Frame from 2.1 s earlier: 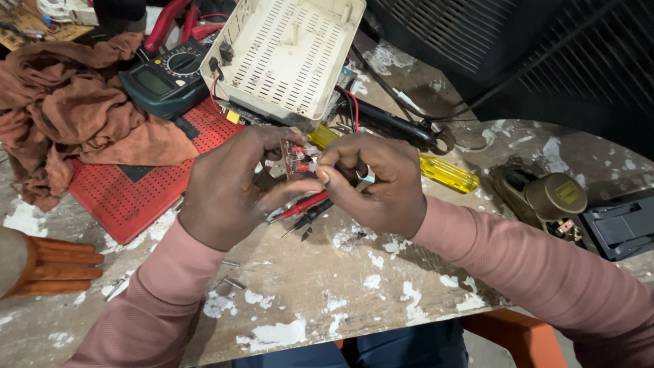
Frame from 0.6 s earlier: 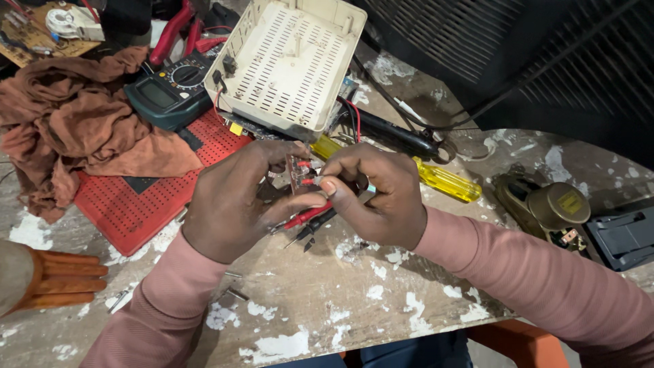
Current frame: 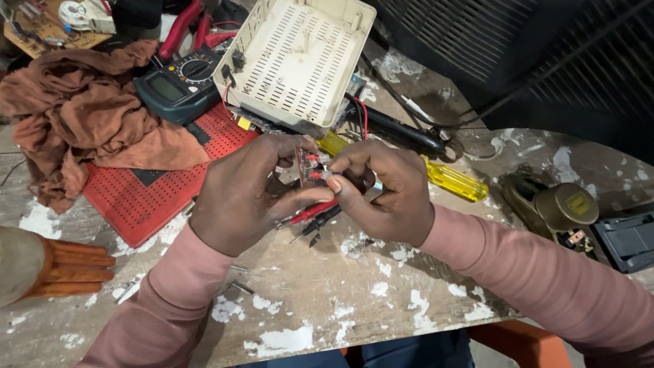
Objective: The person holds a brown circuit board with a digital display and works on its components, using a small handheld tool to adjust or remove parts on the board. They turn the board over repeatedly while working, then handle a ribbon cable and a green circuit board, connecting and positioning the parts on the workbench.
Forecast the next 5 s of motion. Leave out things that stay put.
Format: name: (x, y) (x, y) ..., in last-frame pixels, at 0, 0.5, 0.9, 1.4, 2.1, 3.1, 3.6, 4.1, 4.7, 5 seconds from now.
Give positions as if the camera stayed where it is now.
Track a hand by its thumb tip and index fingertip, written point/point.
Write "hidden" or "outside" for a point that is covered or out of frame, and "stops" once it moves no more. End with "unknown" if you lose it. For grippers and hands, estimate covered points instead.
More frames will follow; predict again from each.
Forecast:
brown circuit board with display: (306, 168) (307, 166) (309, 167) (310, 166) (310, 163) (310, 161) (307, 156) stops
left hand: (329, 198)/(303, 143) (328, 199)/(306, 140) (330, 200)/(305, 142) (330, 198)/(304, 140) (331, 197)/(307, 138) (330, 194)/(305, 137) (327, 188)/(301, 132) (326, 186)/(299, 129) stops
right hand: (332, 179)/(339, 167) (334, 180)/(343, 169) (335, 180)/(343, 167) (336, 180)/(345, 168) (338, 179)/(344, 165) (340, 175)/(346, 164) (366, 144)/(383, 125) (382, 128)/(386, 138) (356, 246)/(353, 232) (363, 261)/(348, 245)

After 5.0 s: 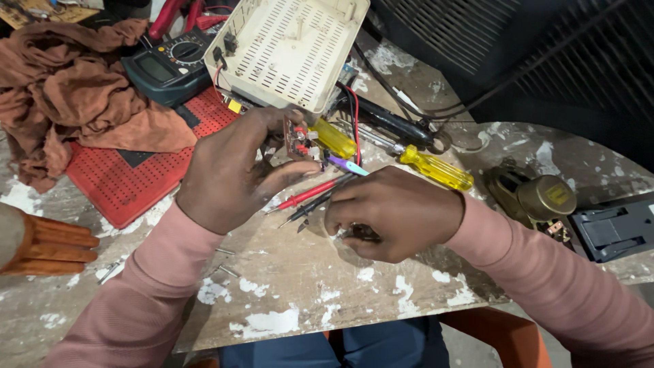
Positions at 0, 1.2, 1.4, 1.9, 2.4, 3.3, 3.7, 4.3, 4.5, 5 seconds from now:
brown circuit board with display: (296, 140) (304, 159) (309, 162) (315, 169) stops
small translucent button cap: (315, 151) (322, 168) hidden hidden hidden hidden hidden hidden hidden hidden
small translucent button cap: hidden (345, 163) (336, 160) (330, 161) stops
left hand: (316, 170)/(291, 115) (320, 188)/(301, 129) (324, 193)/(304, 135) (333, 199)/(310, 141) stops
right hand: (350, 249)/(336, 233) (352, 173)/(362, 151) (347, 168)/(362, 144) (345, 166)/(356, 146) (337, 169)/(343, 153) (344, 171)/(348, 149) (335, 168)/(344, 153) stops

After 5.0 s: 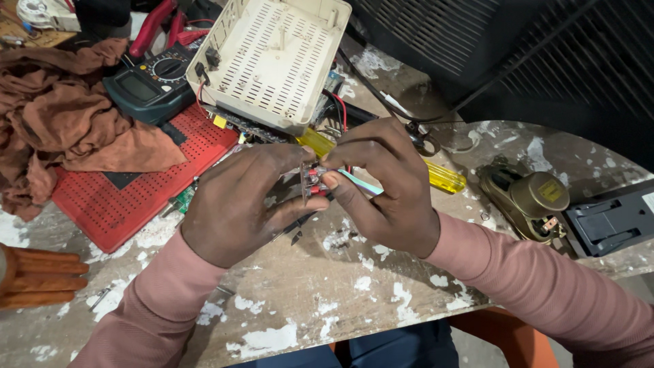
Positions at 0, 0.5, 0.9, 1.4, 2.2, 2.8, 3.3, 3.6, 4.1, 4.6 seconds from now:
right hand: (325, 174)/(336, 163) (332, 178)/(337, 157) (325, 174)/(334, 161) (329, 174)/(333, 158) (325, 174)/(335, 163) (336, 174)/(336, 166) (331, 181)/(329, 167) (330, 181)/(334, 164) (325, 179)/(330, 162) (355, 158)/(349, 145)

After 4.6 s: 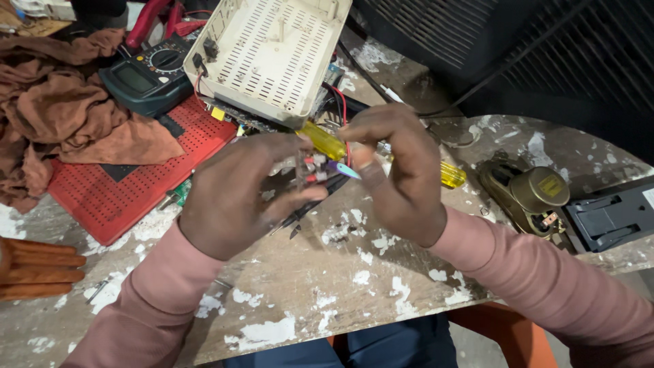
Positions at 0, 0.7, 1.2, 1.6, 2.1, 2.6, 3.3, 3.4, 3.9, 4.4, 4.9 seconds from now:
brown circuit board with display: (302, 170) (266, 127) (266, 126) (265, 123) (273, 132) (288, 149) (299, 167) (302, 170) (305, 175) stops
small translucent button cap: hidden hidden hidden hidden hidden (349, 160) (337, 169) (330, 174) (326, 178) stops
left hand: (323, 198)/(298, 142) (274, 149)/(248, 111) (279, 149)/(245, 107) (279, 147)/(241, 97) (286, 153)/(254, 102) (310, 182)/(286, 127) (321, 194)/(298, 137) (323, 197)/(298, 141) (324, 203)/(299, 144) stops
right hand: (355, 151)/(349, 139) (351, 149)/(357, 153) (330, 223)/(321, 212) (341, 256)/(336, 236) (335, 239)/(336, 232) (353, 169)/(357, 153) (343, 182)/(345, 160) (340, 186)/(341, 167) (334, 191)/(335, 170) (331, 195)/(335, 176) (327, 194)/(334, 174)

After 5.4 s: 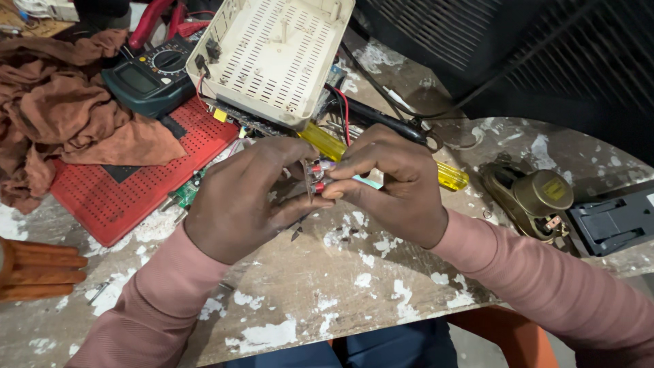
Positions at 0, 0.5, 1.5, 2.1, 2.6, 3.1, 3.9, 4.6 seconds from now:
right hand: (328, 193)/(337, 176) (330, 196)/(335, 182) (329, 187)/(329, 169) (330, 184)/(329, 167) (334, 175)/(337, 168) (332, 185)/(337, 171) (335, 187)/(339, 172) (327, 187)/(334, 172)

